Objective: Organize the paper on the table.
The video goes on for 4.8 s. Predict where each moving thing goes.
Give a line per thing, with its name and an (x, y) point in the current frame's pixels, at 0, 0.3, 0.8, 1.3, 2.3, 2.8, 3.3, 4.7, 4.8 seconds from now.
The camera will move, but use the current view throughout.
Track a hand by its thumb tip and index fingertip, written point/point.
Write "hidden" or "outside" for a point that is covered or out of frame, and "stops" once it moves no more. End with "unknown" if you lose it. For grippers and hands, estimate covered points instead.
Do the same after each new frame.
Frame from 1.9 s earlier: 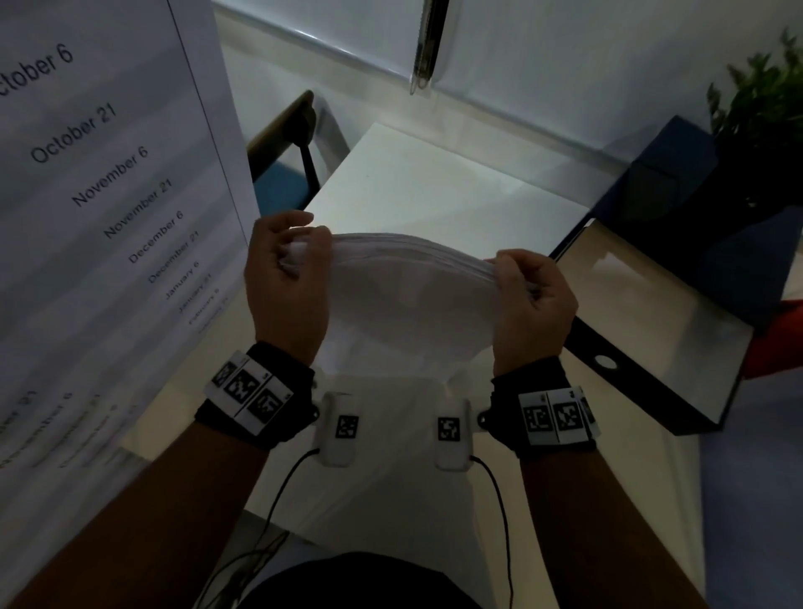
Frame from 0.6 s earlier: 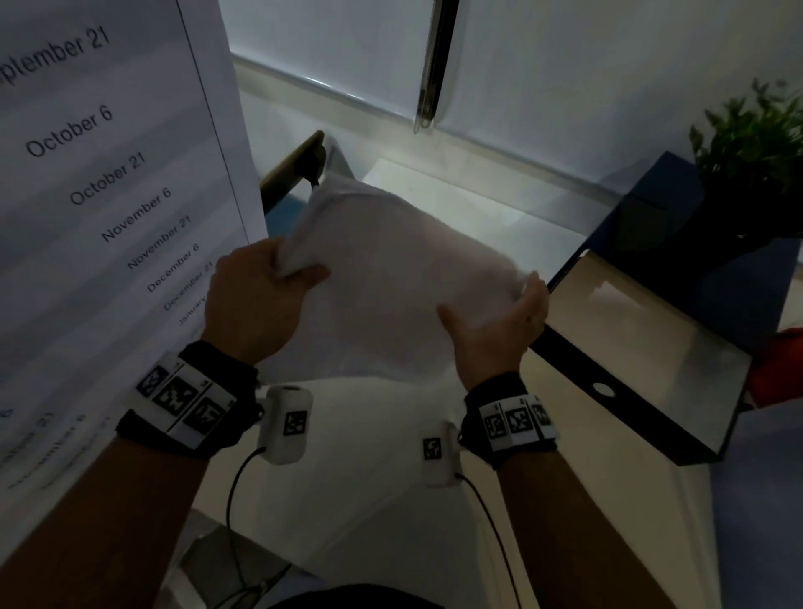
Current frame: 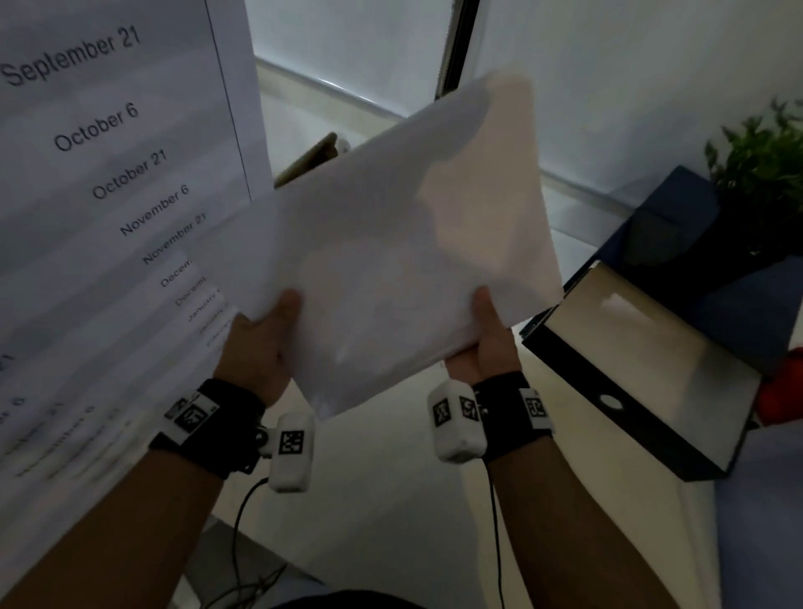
stack of white paper: (386, 251) (417, 290) (408, 324) (411, 333) (417, 332) (413, 329) (416, 329) (403, 353) (403, 351)
left hand: (296, 291)/(308, 268) (332, 322)/(244, 275) (346, 309)/(331, 274) (323, 269)/(333, 254) (354, 253)/(359, 257) (342, 254)/(336, 240) (375, 326)/(346, 249) (351, 312)/(341, 298) (353, 309)/(343, 304)
right hand: (472, 286)/(464, 280) (466, 316)/(479, 295) (476, 339)/(494, 322) (486, 329)/(518, 299) (506, 303)/(507, 300) (512, 302)/(517, 294) (488, 328)/(525, 294) (462, 349)/(478, 330) (471, 346)/(486, 328)

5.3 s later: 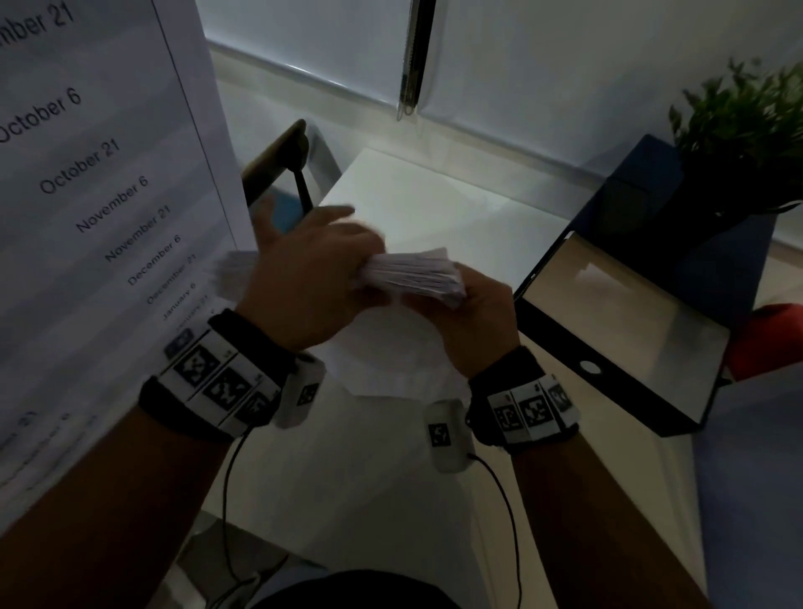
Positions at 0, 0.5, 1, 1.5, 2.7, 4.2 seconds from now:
stack of white paper: (383, 308) (342, 299) (333, 303) (363, 343) (371, 344) (374, 339)
left hand: (394, 296)/(387, 252) (252, 269)/(251, 255) (217, 278)/(221, 243) (297, 329)/(268, 312) (272, 304)/(276, 298) (289, 295)/(290, 288)
right hand: (408, 290)/(416, 281) (416, 323)/(505, 280) (437, 342)/(450, 302) (443, 360)/(458, 344) (477, 340)/(474, 339) (471, 345)/(477, 336)

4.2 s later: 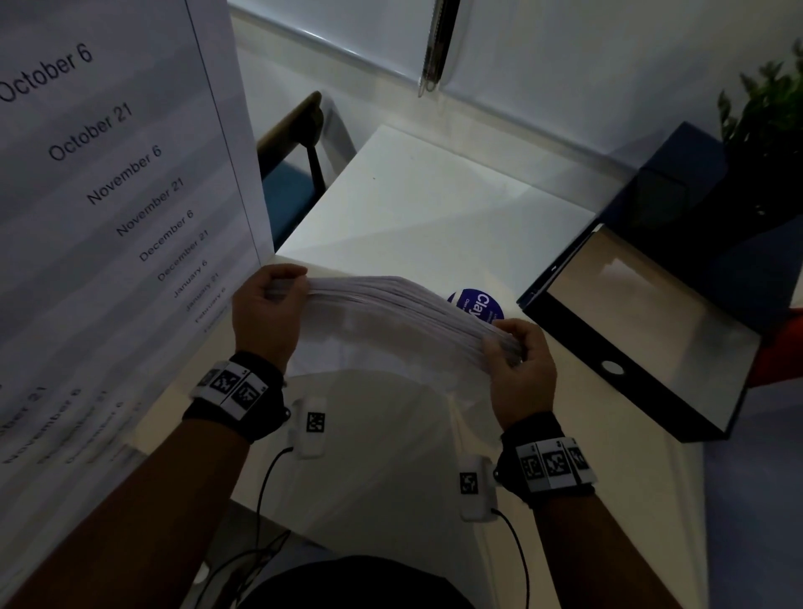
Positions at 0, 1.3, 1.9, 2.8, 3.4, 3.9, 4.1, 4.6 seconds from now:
stack of white paper: (390, 328) (393, 351) (385, 349) (391, 354) (360, 277) (394, 321) (391, 324) (379, 315)
left hand: (304, 278)/(305, 271) (372, 350)/(361, 303) (351, 330)/(345, 327) (381, 345)/(372, 329) (315, 312)/(313, 297) (353, 304)/(303, 200) (337, 294)/(345, 282) (296, 302)/(277, 275)
right hand: (490, 338)/(497, 329) (453, 375)/(474, 318) (464, 345)/(469, 341) (452, 348)/(454, 337) (424, 337)/(469, 286) (457, 337)/(473, 341) (453, 342)/(470, 339) (476, 330)/(492, 316)

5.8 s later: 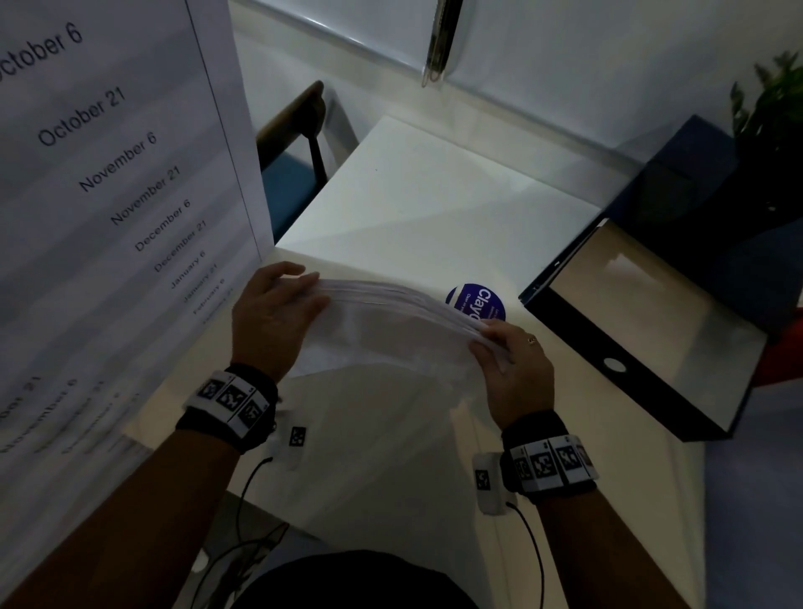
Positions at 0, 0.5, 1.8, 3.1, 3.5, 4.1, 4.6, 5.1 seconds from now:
stack of white paper: (391, 325) (395, 326) (391, 331) (385, 339) (389, 339) (383, 304) (391, 316) (394, 331)
left hand: (322, 294)/(312, 276) (339, 296)/(321, 292) (323, 314)/(310, 297) (326, 326)/(315, 282) (316, 323)/(305, 309) (321, 323)/(308, 311) (339, 324)/(306, 303) (332, 343)/(291, 313)
right hand: (473, 343)/(484, 327) (480, 333)/(493, 323) (496, 334)/(490, 329) (476, 369)/(484, 324) (474, 359)/(499, 331) (457, 345)/(469, 326) (458, 348)/(504, 316) (475, 362)/(500, 337)

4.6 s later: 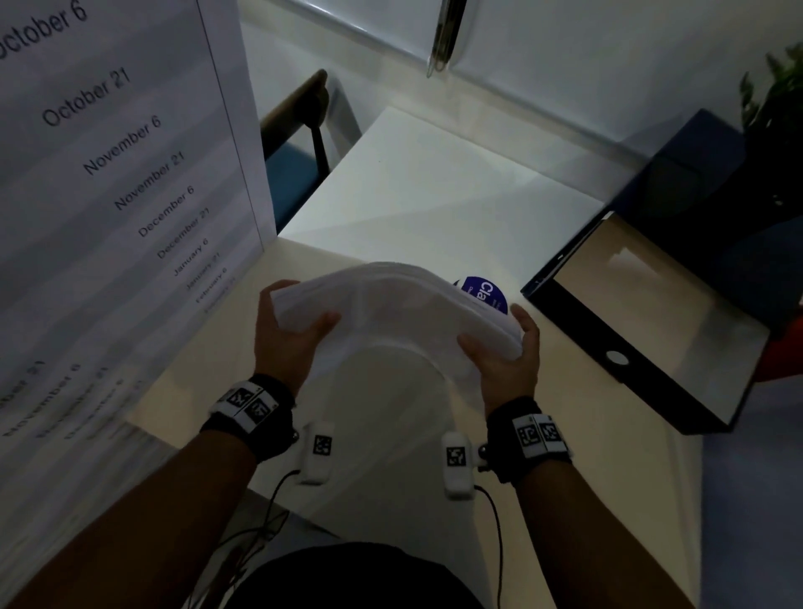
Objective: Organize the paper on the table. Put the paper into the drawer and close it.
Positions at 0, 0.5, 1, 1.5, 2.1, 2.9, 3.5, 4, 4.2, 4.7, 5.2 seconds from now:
stack of white paper: (394, 306) (397, 322) (399, 299) (409, 275) (414, 295) (414, 294) (418, 310) (392, 375) (392, 378) (401, 327) (594, 352)
left hand: (342, 313)/(309, 292) (334, 332)/(294, 302) (393, 287)/(386, 253) (361, 273)/(349, 255) (331, 231)/(327, 212) (378, 297)/(362, 248) (381, 316)/(366, 285) (372, 351)/(349, 347) (352, 348)/(329, 343) (344, 304)/(338, 303) (527, 302)/(560, 270)
right hand: (460, 339)/(507, 308) (477, 353)/(502, 329) (468, 278)/(472, 276) (467, 281)/(537, 238) (498, 281)/(498, 269) (446, 315)/(473, 285) (437, 343)/(462, 318) (433, 379)/(449, 372) (433, 377)/(444, 366) (467, 336)/(465, 331) (688, 392)/(666, 396)

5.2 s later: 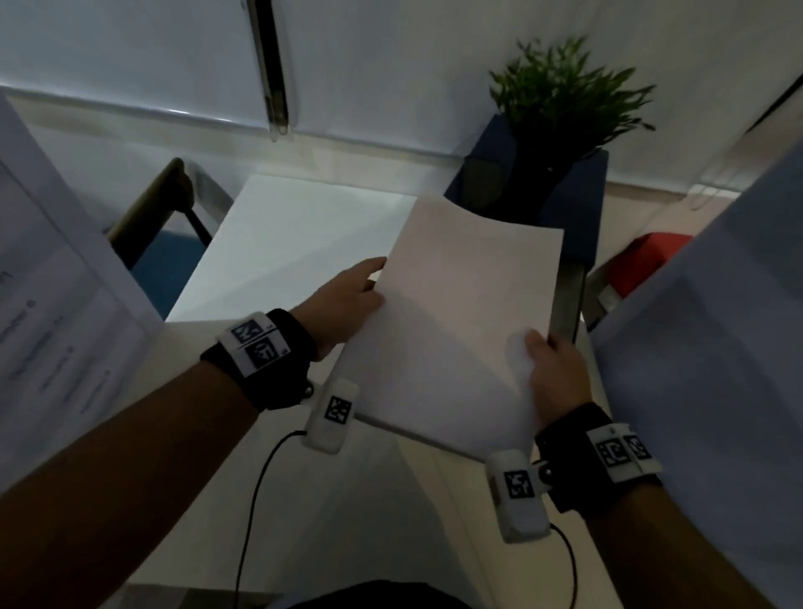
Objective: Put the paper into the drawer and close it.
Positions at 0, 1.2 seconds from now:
stack of white paper: (449, 324) (500, 270)
left hand: (377, 302)/(398, 268) (447, 249)/(439, 241)
right hand: (529, 330)/(520, 340) (557, 286)/(564, 266)

